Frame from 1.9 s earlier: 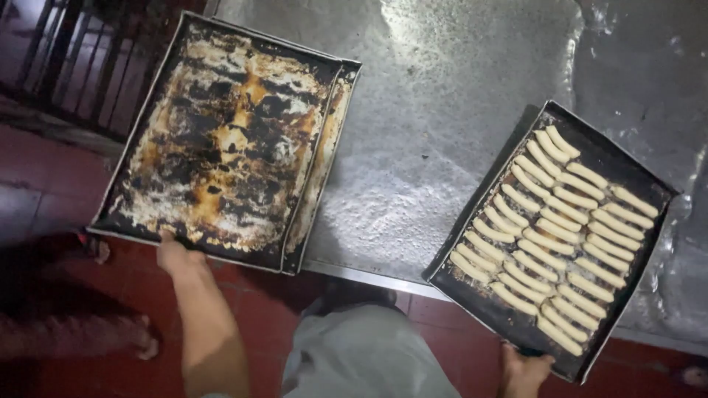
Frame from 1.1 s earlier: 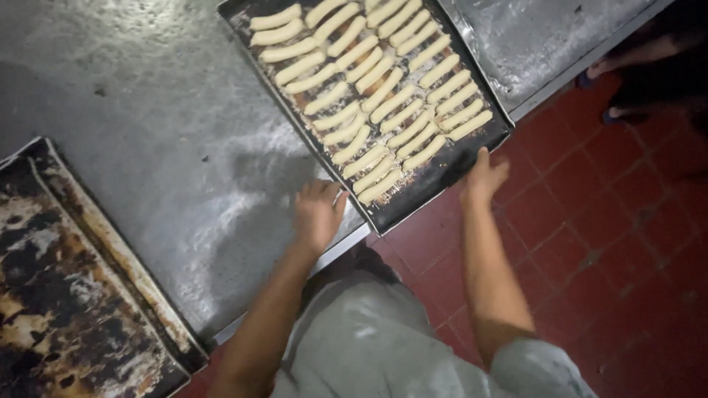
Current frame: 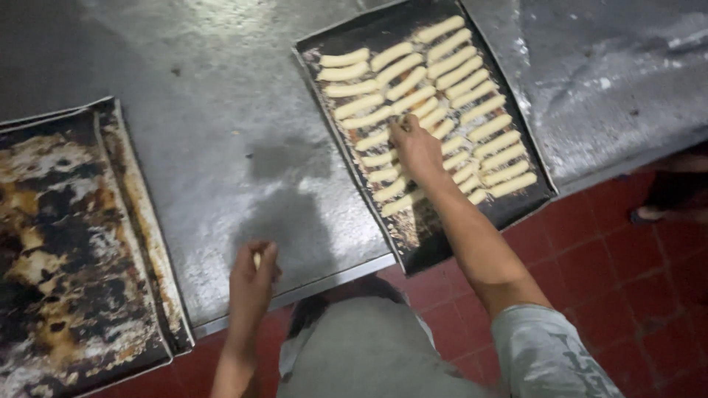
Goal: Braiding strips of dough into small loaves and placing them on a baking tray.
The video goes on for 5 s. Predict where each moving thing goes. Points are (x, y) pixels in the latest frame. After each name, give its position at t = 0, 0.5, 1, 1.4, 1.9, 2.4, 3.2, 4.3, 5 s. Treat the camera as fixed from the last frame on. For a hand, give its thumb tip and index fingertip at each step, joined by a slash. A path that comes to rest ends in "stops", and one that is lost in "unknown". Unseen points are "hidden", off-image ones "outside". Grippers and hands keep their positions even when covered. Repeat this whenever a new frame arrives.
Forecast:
dough strips forming a braid: hidden hidden (252, 232) (254, 232) (254, 225) (260, 210) (276, 211) (257, 222) (265, 222)
left hand: (271, 249)/(271, 247) (176, 318)/(182, 313) (203, 271)/(203, 265) (256, 246)/(246, 240) (241, 236)/(239, 233) (279, 235)/(285, 232) (272, 197)/(249, 188) (255, 246)/(249, 236) (294, 274)/(292, 253)
right hand: (392, 141)/(390, 130) (386, 134)/(377, 129) (259, 230)/(251, 219) (261, 220)/(251, 212) (274, 257)/(277, 238) (298, 236)/(297, 220) (309, 222)/(313, 219) (289, 247)/(294, 218) (294, 265)/(292, 254)

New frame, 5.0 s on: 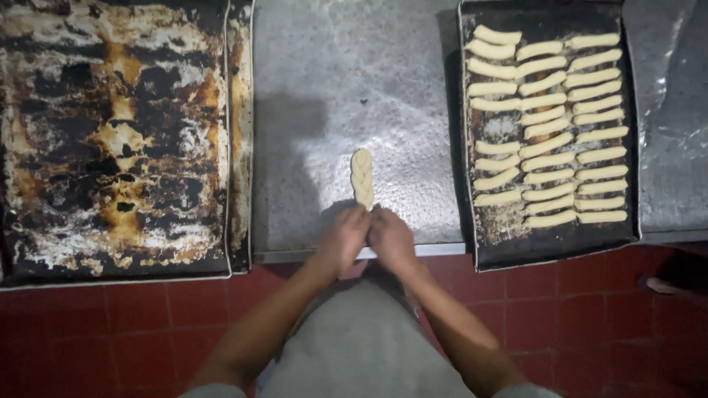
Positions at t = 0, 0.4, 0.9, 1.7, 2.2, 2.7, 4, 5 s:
dough strips forming a braid: (362, 179) (370, 185) (360, 187) (168, 223) (154, 230) stops
dough strips forming a braid: hidden hidden hidden hidden hidden hidden (438, 173) (325, 192)
left hand: (374, 239)/(377, 219) (368, 166)/(368, 151) (353, 177)/(351, 166) (145, 219)/(139, 207) (131, 234)/(124, 223) (259, 191)/(250, 179) (333, 188)/(326, 187) (316, 207)/(314, 199)
right hand: (369, 231)/(369, 220) (364, 218)/(378, 208) (386, 204)/(403, 172) (190, 240)/(182, 223) (178, 259)/(177, 225) (379, 218)/(384, 212) (423, 177)/(430, 152) (327, 232)/(325, 210)

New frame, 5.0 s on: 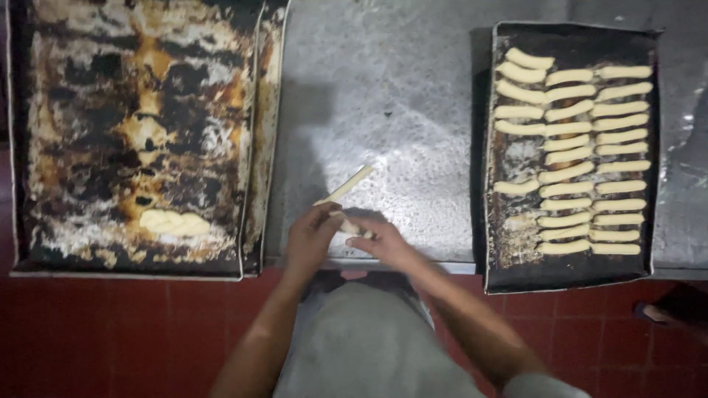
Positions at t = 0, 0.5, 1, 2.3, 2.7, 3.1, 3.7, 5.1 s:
dough strips forming a braid: (347, 199) (377, 183) (373, 195) (363, 190) (366, 193) (364, 196) (367, 200) (195, 141)
left hand: (340, 215)/(337, 206) (376, 186)/(371, 164) (356, 173)/(350, 166) (369, 206)/(364, 200) (340, 203)/(342, 199) (361, 226)/(360, 223) (361, 266)/(367, 253) (182, 134)/(176, 119)
right hand: (346, 239)/(345, 216) (415, 226)/(417, 209) (399, 235)/(404, 230) (362, 228)/(373, 214) (374, 227)/(380, 212) (363, 229)/(370, 221) (364, 230)/(373, 222) (221, 161)/(218, 133)

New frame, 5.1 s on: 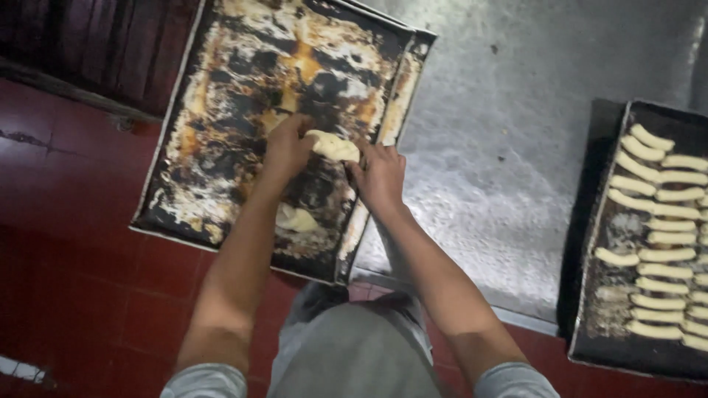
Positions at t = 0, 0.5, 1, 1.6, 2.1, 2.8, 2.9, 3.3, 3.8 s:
dough strips forming a braid: hidden hidden hidden hidden (607, 259) (630, 188) (664, 195) (491, 225) (472, 224)
left hand: (313, 136)/(311, 121) (274, 207)/(271, 193) (302, 137)/(296, 130) (312, 137)/(283, 114) (605, 224)/(595, 211) (527, 195)/(522, 191) (490, 200)/(483, 196) (429, 220)/(415, 211) (459, 245)/(456, 228)
right hand: (349, 168)/(355, 143) (304, 236)/(313, 223) (341, 173)/(347, 140) (406, 199)/(414, 184) (632, 259)/(632, 270) (646, 189)/(647, 186) (663, 185)/(656, 185) (516, 218)/(519, 209) (502, 216)/(497, 197)

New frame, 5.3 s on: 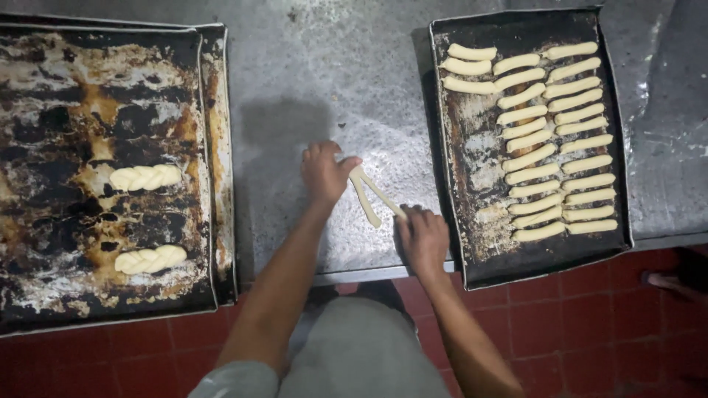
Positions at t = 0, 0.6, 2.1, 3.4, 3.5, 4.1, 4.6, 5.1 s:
dough strips forming a braid: (363, 186) (347, 191) (351, 203) (153, 100) stops
dough strips forming a braid: hidden hidden hidden hidden hidden (456, 81) (485, 89) (495, 55)
left hand: (358, 162)/(338, 152) (356, 208)/(347, 192) (343, 221)/(340, 213) (130, 96)/(122, 85) (134, 93)/(127, 84) (207, 106)/(201, 95) (455, 74)/(450, 64) (386, 103)/(373, 79)
right hand: (396, 219)/(403, 214) (351, 248)/(364, 227) (344, 240)/(362, 225) (178, 116)/(174, 95) (175, 108)/(166, 86) (382, 140)/(388, 129) (484, 108)/(488, 98) (509, 64)/(514, 55)

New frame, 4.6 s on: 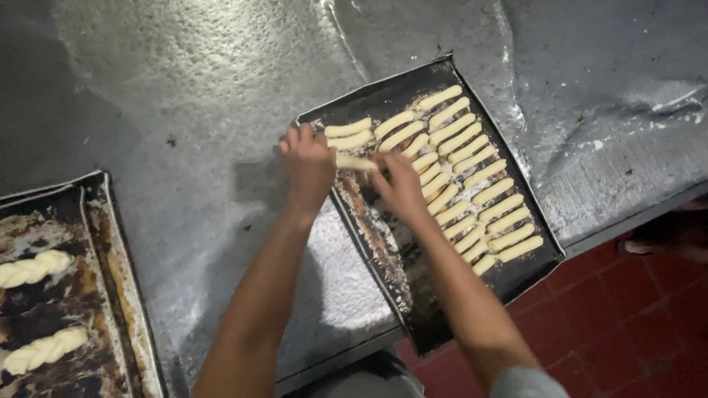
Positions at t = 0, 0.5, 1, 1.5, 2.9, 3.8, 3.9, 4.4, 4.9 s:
dough strips forming a braid: (354, 163) (356, 126) (229, 275) (223, 334) (258, 304) (239, 318) (239, 325) (247, 318) (254, 320)
left hand: (331, 149)/(320, 144) (255, 212)/(235, 192) (180, 347)/(177, 344) (241, 335)/(237, 329) (259, 278)/(249, 273) (284, 330)/(269, 316) (253, 315)/(258, 303) (233, 318)/(225, 308) (264, 339)/(260, 326)
right hand: (370, 172)/(370, 161) (379, 125)/(383, 114) (255, 249)/(260, 238) (246, 306)/(245, 302) (304, 322)/(313, 317) (289, 332)/(295, 319) (271, 363)/(275, 328) (287, 318)/(292, 303) (273, 358)/(271, 340)

